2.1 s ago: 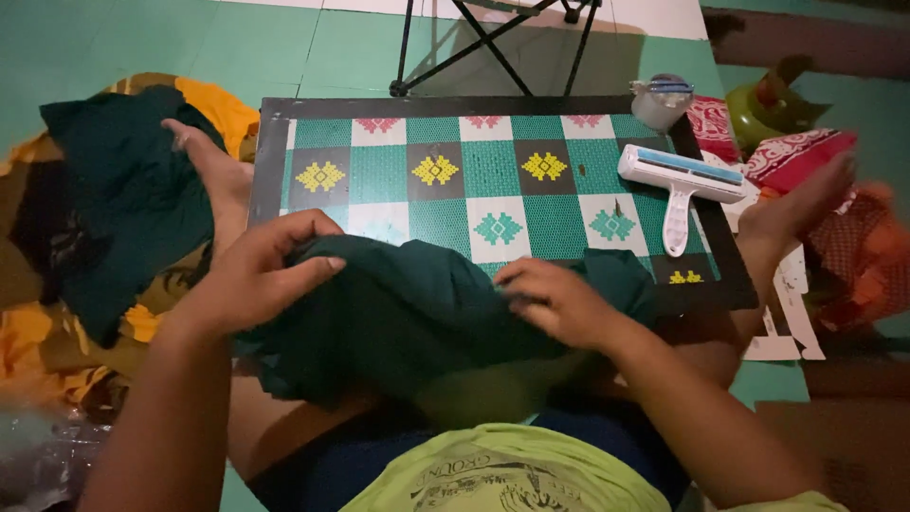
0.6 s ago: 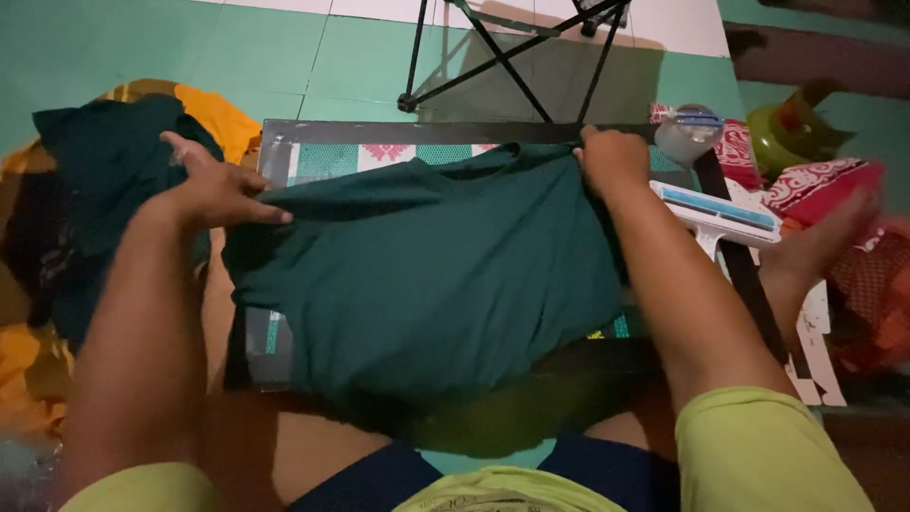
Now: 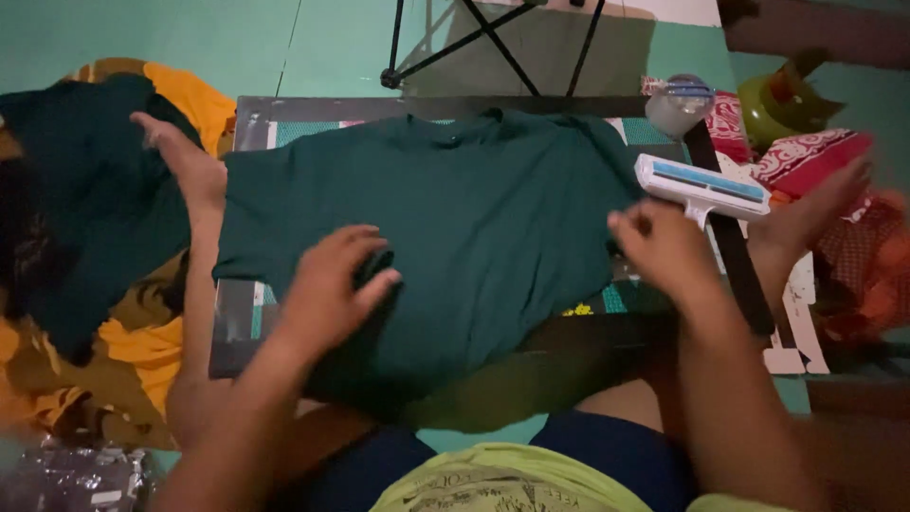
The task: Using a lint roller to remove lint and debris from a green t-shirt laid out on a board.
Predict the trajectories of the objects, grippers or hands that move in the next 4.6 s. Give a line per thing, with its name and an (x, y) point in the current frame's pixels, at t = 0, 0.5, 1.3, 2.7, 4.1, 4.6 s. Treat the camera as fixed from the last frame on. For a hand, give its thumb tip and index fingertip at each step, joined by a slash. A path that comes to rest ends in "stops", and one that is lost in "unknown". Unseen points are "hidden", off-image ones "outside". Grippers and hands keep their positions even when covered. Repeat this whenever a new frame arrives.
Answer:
dark green t-shirt: (434, 256) (436, 262) (415, 253) (460, 284) (439, 276) (439, 276)
white and blue lint roller: (701, 195) (701, 195) (701, 195) (701, 195) (481, 257) (505, 252)
left hand: (391, 278)/(385, 246) (509, 312)/(511, 284) (506, 182)/(500, 162) (493, 144)/(492, 114) (375, 219)/(345, 188) (369, 218)/(347, 186)
right hand: (620, 222)/(624, 225) (594, 240)/(595, 221) (554, 273)/(583, 206) (601, 330)/(616, 345) (508, 286)/(507, 258) (607, 219)/(632, 204)

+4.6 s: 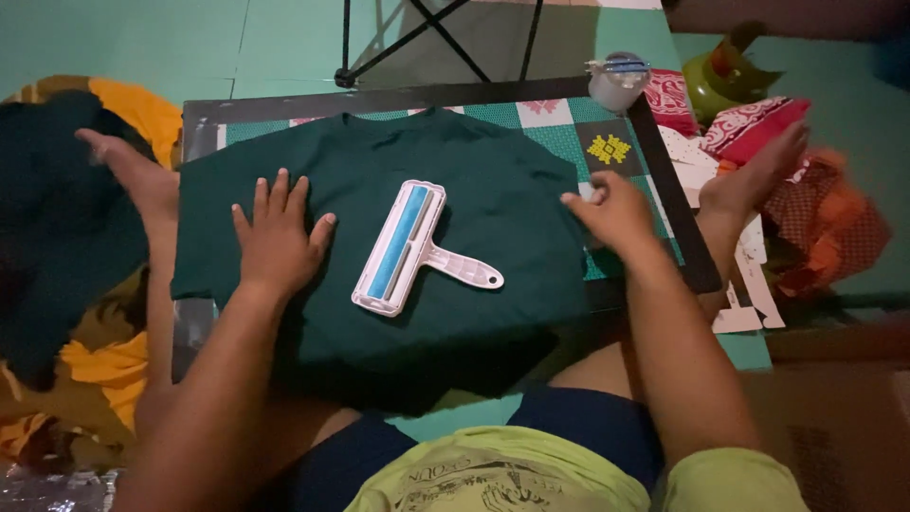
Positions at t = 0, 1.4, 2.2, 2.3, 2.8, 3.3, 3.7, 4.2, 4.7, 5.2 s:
dark green t-shirt: (405, 263) (442, 271) (445, 267) (443, 264) (415, 261) (415, 249) stops
white and blue lint roller: (409, 252) (409, 252) (409, 252) (409, 252) (409, 252) (413, 205) (451, 149) (524, 188) (610, 162) (560, 178)
left hand: (328, 215)/(304, 184) (307, 127)/(299, 126) (283, 122)/(260, 118) (271, 118)/(236, 111) (136, 144)/(128, 165) (411, 223)/(384, 194) (387, 140)/(412, 162) (452, 161)/(449, 131) (454, 164)/(446, 122) (436, 160)/(446, 128)
right hand: (567, 199)/(592, 183) (675, 169)/(682, 160) (726, 129)/(740, 114) (721, 126)/(731, 108) (689, 128)/(696, 111) (468, 271)/(455, 220) (522, 199)/(535, 174) (575, 147)/(572, 154) (694, 161)/(802, 117) (615, 145)/(617, 147)

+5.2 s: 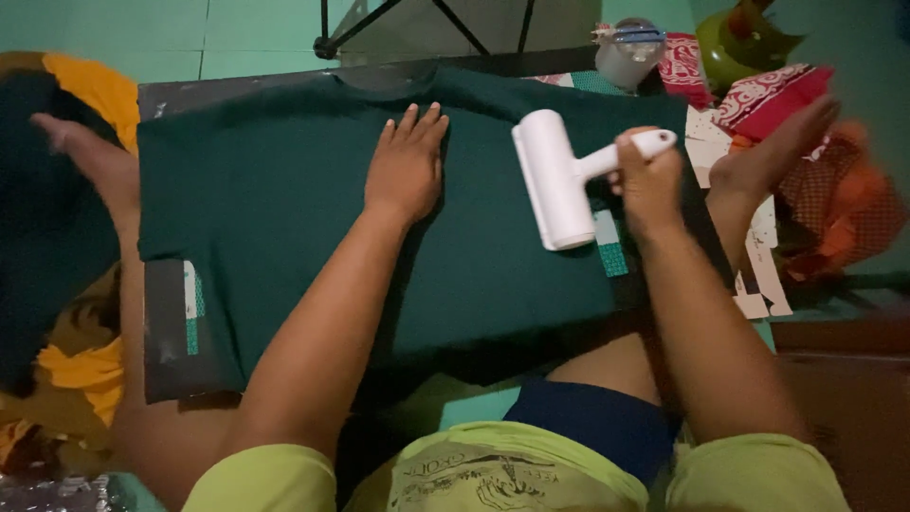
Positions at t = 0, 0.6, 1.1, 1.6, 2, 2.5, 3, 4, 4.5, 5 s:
white and blue lint roller: (566, 175) (627, 155) (584, 136) (506, 168) (594, 164) (567, 159) (489, 294) (663, 169) (588, 136) (540, 137)
left hand: (433, 153)/(444, 118) (441, 152)/(444, 119) (501, 178)/(496, 122) (450, 150)/(449, 119) (453, 149)/(446, 109) (455, 151)/(449, 122) (471, 254)/(468, 234) (477, 160)/(457, 111) (465, 174)/(441, 118) (466, 116)/(468, 81)
right hand: (621, 135)/(622, 138) (671, 161)/(648, 171) (638, 137)/(614, 148) (569, 140)/(567, 142) (659, 142)/(654, 137) (642, 126)/(620, 140) (538, 225)/(527, 213) (729, 152)/(731, 146) (653, 109)/(633, 117) (589, 120)/(582, 120)

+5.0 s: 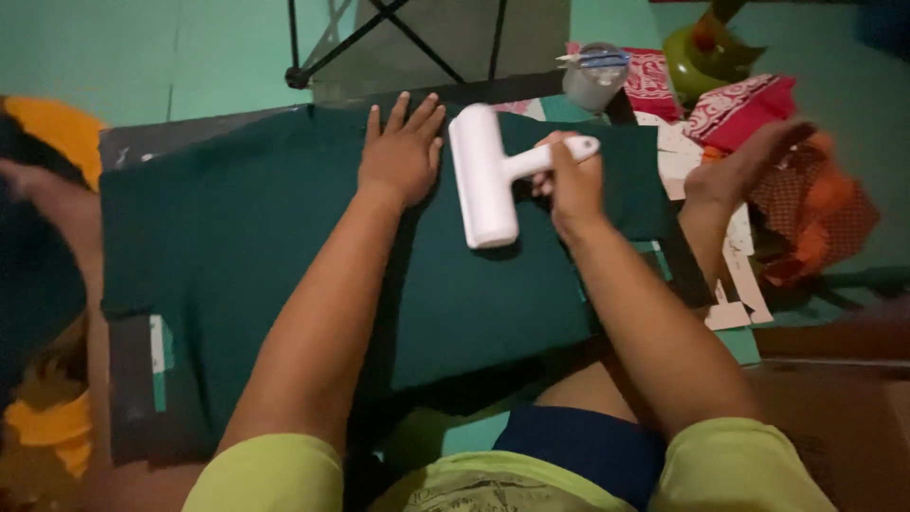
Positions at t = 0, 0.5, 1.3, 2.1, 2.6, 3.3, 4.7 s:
dark green t-shirt: (391, 277) (391, 277) (391, 277) (391, 277) (391, 277) (391, 277) (394, 254)
white and blue lint roller: (496, 174) (683, 174) (660, 152) (670, 173) (732, 158) (523, 233) (599, 142)
left hand: (436, 142)/(436, 108) (454, 153)/(438, 107) (450, 156)/(434, 111) (448, 158)/(436, 114) (447, 158)/(436, 112) (429, 137)/(431, 98) (176, 114)/(169, 103)
right hand: (556, 144)/(549, 143) (757, 155)/(765, 139) (740, 135)/(741, 133) (736, 148)/(743, 139) (815, 133)/(820, 132) (577, 201)/(574, 201) (679, 121)/(790, 131)

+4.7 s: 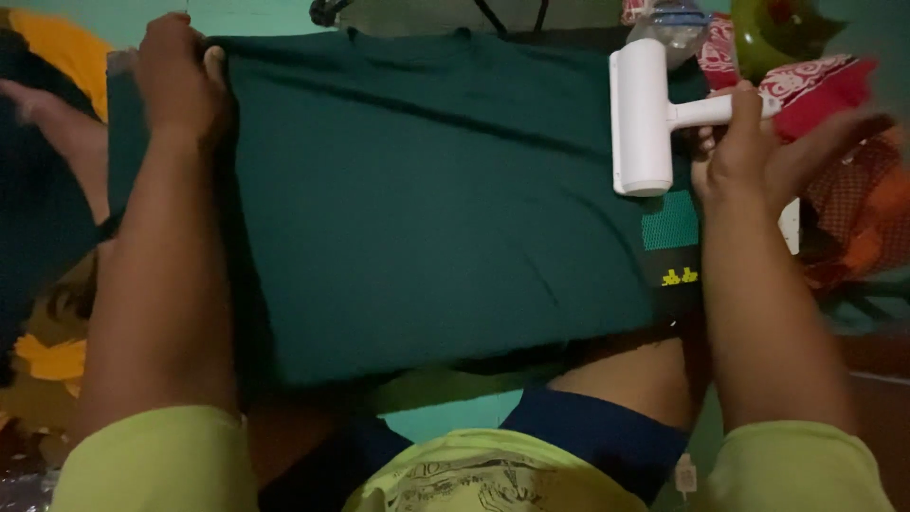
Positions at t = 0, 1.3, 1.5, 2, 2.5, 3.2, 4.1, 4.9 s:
white and blue lint roller: (654, 117) (626, 129) (581, 126) (630, 155) (519, 203) (528, 208) (564, 246) (603, 228)
left hand: (212, 52)/(205, 40) (471, 118)/(449, 78) (463, 124)/(446, 81) (467, 125)/(443, 76) (452, 167)/(427, 133) (438, 178)/(421, 146) (444, 233)/(414, 190) (430, 233)/(409, 192)
right hand: (748, 99)/(875, 117) (702, 92)/(686, 100) (661, 93)/(646, 99) (699, 122)/(696, 124) (582, 168)/(568, 178) (597, 172)/(595, 180) (652, 218)/(640, 223) (691, 207)/(682, 211)

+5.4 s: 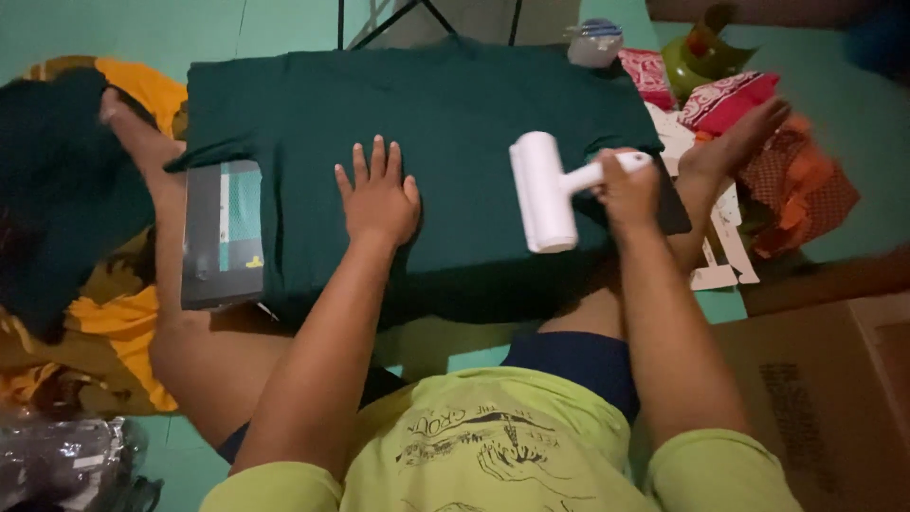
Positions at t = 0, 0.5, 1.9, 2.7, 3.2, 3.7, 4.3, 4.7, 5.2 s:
dark green t-shirt: (427, 185) (427, 185) (418, 175) (427, 182) (421, 165) stops
white and blue lint roller: (555, 189) (472, 200) (501, 80) (493, 51) (517, 145) (472, 138) (597, 135) (465, 166) (575, 144)
left hand: (409, 179)/(393, 150) (411, 181)/(396, 151) (326, 85)/(308, 68) (294, 19)/(290, 13) (416, 139)/(383, 107) (404, 138)/(383, 119) (406, 152)/(383, 120) (401, 154)/(385, 126) (407, 157)/(388, 129)
right hand: (604, 151)/(603, 161) (518, 163)/(515, 170) (556, 42)/(545, 53) (551, 15)/(540, 26) (574, 97)/(553, 112) (529, 94)/(519, 110) (662, 97)/(758, 80) (504, 124)/(504, 131) (643, 109)/(643, 116)

